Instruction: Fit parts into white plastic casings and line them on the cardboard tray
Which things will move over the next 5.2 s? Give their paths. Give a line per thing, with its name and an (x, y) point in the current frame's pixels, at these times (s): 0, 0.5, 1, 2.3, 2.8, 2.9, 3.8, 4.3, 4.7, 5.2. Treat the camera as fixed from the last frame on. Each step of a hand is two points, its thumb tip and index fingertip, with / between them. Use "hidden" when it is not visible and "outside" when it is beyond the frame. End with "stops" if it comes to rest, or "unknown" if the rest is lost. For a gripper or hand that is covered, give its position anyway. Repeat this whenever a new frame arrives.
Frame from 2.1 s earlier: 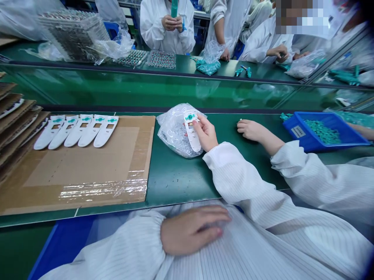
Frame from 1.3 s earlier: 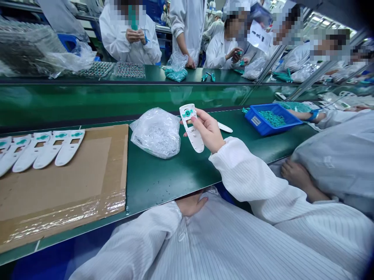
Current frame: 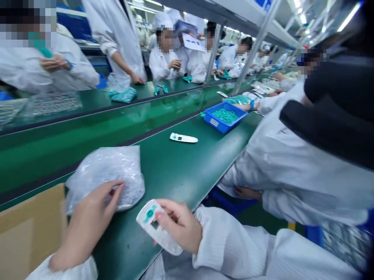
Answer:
white plastic casing with green buttons: (159, 227) (164, 247) (156, 221) (64, 277) (76, 279) (76, 279) (83, 279) outside outside outside
right hand: (153, 215)/(143, 210) (160, 241)/(146, 231) (150, 208)/(144, 194) (85, 248)/(77, 228) (84, 254)/(78, 232) (85, 253)/(78, 231) (85, 256)/(83, 236) (89, 258)/(87, 234) (82, 262)/(71, 228) (84, 246)/(55, 248)

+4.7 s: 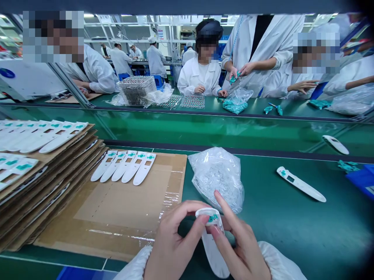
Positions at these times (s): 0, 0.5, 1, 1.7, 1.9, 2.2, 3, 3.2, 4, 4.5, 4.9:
white plastic casing with green buttons: (213, 240) (219, 241) (196, 222) (155, 170) (155, 167) stops
white plastic casing with green buttons: (301, 184) (301, 184) (301, 184) (301, 184) (301, 184) (301, 184) (285, 179) (267, 211) (215, 213) (217, 218) (218, 219)
left hand: (204, 214)/(210, 211) (214, 223)/(211, 206) (194, 213)/(197, 199) (154, 165)/(154, 163) (172, 168)/(173, 169) (270, 202)/(267, 208) (298, 205)/(307, 201) (251, 201)/(261, 182) (204, 192)/(215, 187) (205, 193)/(213, 189) (206, 196)/(214, 190)
right hand: (213, 224)/(210, 193) (219, 215)/(208, 201) (201, 215)/(206, 184) (215, 221)/(213, 195) (228, 225)/(220, 205) (308, 186)/(299, 179) (278, 172)/(276, 170) (266, 191)/(257, 183) (212, 194)/(205, 178) (212, 197)/(204, 180) (214, 197)/(206, 179)

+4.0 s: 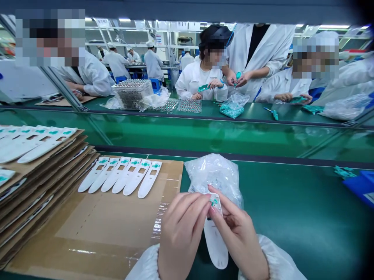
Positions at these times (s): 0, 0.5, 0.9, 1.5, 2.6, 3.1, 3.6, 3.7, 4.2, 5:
white plastic casing with green buttons: (214, 230) (216, 236) (217, 238) (223, 239) (162, 178) stops
white plastic casing with green buttons: hidden hidden hidden hidden (302, 191) (302, 191) (302, 191) (302, 191) (287, 197) (267, 217)
left hand: (202, 207)/(214, 202) (203, 208)/(211, 203) (205, 212)/(213, 204) (214, 226)/(206, 203) (166, 183)/(162, 169) (164, 182)/(162, 169) (218, 197)/(220, 200) (218, 194)/(220, 197) (222, 188)/(226, 187) (235, 205)/(237, 194)
right hand: (210, 208)/(203, 189) (210, 211)/(202, 191) (213, 212)/(204, 190) (221, 211)/(214, 198) unknown

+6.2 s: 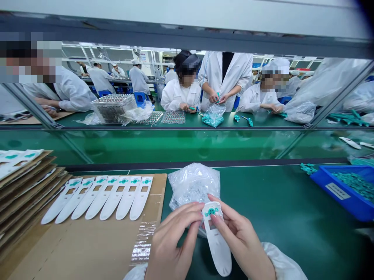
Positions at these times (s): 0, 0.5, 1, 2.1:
white plastic casing with green buttons: (217, 237) (200, 245) (203, 249) (205, 255)
left hand: (196, 220)/(206, 220) (189, 220)/(199, 217) (190, 224)/(200, 217) (197, 226)/(203, 231)
right hand: (212, 215)/(203, 198) (200, 223)/(192, 200) (200, 226)/(193, 202) (203, 230)/(192, 214)

